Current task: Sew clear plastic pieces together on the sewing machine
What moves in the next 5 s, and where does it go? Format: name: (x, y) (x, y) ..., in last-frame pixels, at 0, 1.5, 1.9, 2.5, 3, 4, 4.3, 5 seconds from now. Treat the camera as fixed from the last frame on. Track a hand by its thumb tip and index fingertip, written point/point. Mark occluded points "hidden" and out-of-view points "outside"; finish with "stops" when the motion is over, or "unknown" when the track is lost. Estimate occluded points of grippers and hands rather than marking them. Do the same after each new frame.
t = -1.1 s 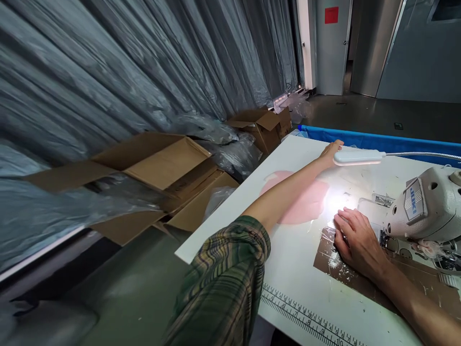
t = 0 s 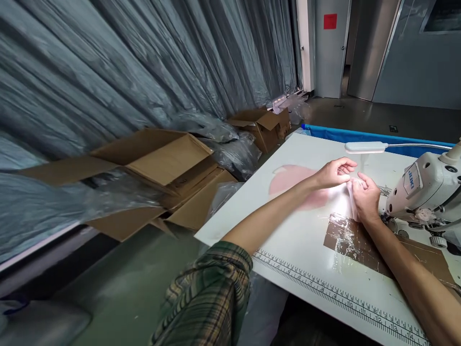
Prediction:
translucent pale pink piece: (353, 195) (361, 199) (363, 197) (361, 196) (355, 187) (367, 181) (365, 176) (365, 176)
left hand: (349, 182)/(356, 169) (363, 186)/(352, 188) (363, 188)/(354, 186) (359, 183)/(349, 184) (346, 176)/(344, 167) (366, 190)/(375, 188) (323, 172)/(330, 168) (313, 194)/(307, 196)
right hand: (351, 179)/(354, 172) (379, 180)/(375, 176) unknown

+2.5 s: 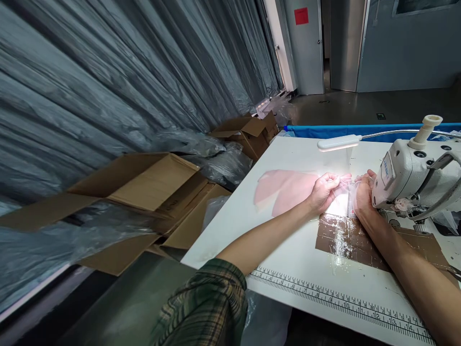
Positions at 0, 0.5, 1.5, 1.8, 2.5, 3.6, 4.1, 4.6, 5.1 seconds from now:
translucent pale pink piece: (349, 191) (341, 183) (355, 175) (353, 170) stops
translucent pale pink piece: hidden hidden hidden hidden (301, 192) (350, 281) (374, 279) (370, 241) (366, 240)
left hand: (345, 178)/(336, 180) (332, 172)/(328, 164) (355, 183)/(364, 179) (308, 172)/(315, 166) (301, 196)/(294, 200) (346, 306)/(328, 290) (378, 278)/(376, 250) (361, 222)/(354, 216) (354, 207)/(345, 206)
right hand: (365, 170)/(353, 172) (354, 170)/(357, 169) (370, 236)/(357, 239) (371, 242)/(359, 245) (369, 243)/(359, 245) (353, 283)/(343, 236) (379, 328)/(372, 310) (384, 234)/(381, 233) (385, 229)/(390, 231)

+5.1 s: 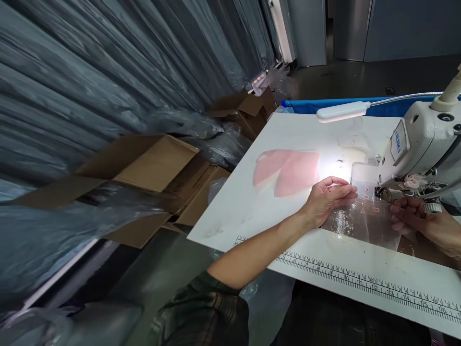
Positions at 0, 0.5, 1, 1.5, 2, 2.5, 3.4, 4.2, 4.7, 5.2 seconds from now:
translucent pale pink piece: (367, 219) (370, 222) (379, 221) (374, 225) (364, 217) (363, 217) (365, 218) (369, 219) (366, 214) (366, 216)
left hand: (356, 187)/(346, 186) (358, 183)/(346, 187) (358, 203)/(357, 191) (371, 207)/(360, 218) (359, 213)/(356, 197) (359, 212)/(352, 194) (360, 212)/(352, 195) (374, 221)/(373, 208) (371, 206)/(374, 191) (371, 210)/(371, 197)
right hand: (389, 208)/(392, 211) (400, 204)/(397, 209) (393, 210)/(406, 221) (382, 226)/(385, 214) (385, 226)/(367, 216) (391, 223)/(372, 216) (395, 230)/(375, 226) (391, 229)/(374, 226) (390, 219)/(371, 212) (388, 219)/(370, 214)

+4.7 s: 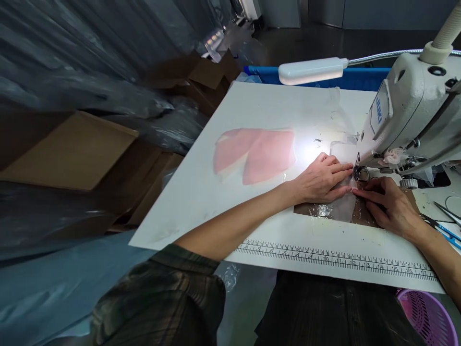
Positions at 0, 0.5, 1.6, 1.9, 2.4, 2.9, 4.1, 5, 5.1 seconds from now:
left hand: (350, 187)/(353, 172) (349, 191)/(350, 178) (350, 188)/(354, 176) (351, 188)/(353, 176) (348, 185)/(343, 186) (343, 186)/(344, 187) (341, 207)/(346, 210) (338, 215)/(341, 217) (338, 215)/(341, 216)

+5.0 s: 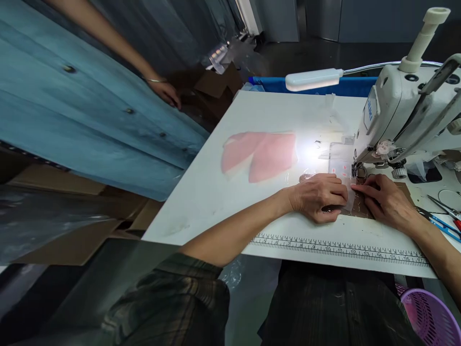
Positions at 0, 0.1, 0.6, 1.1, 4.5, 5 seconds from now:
translucent pale pink piece: (346, 191) (346, 190) (344, 178) (343, 170) hidden hidden
left hand: (337, 209)/(340, 211) (337, 209)/(341, 210) (339, 206)/(342, 201) (340, 200)/(348, 191) (241, 138)/(246, 140) (236, 137)/(242, 137)

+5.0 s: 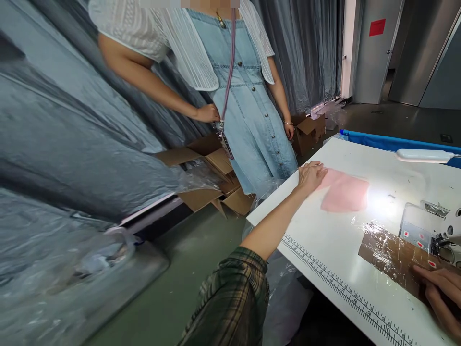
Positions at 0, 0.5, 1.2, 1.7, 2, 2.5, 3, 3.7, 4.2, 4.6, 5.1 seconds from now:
translucent pale pink piece: (328, 179) (336, 185) (442, 303) (444, 295) (441, 317) outside (422, 270) (436, 276) (448, 315) (442, 284) (411, 261)
left hand: (323, 171)/(326, 172) (335, 178)/(339, 180) (381, 204)/(387, 202) (397, 189)/(397, 179) (452, 281)/(437, 295) outside (413, 253)/(405, 241) (412, 221)/(393, 223) (430, 279)/(405, 266) (419, 277)/(413, 275) (410, 264)/(400, 230)

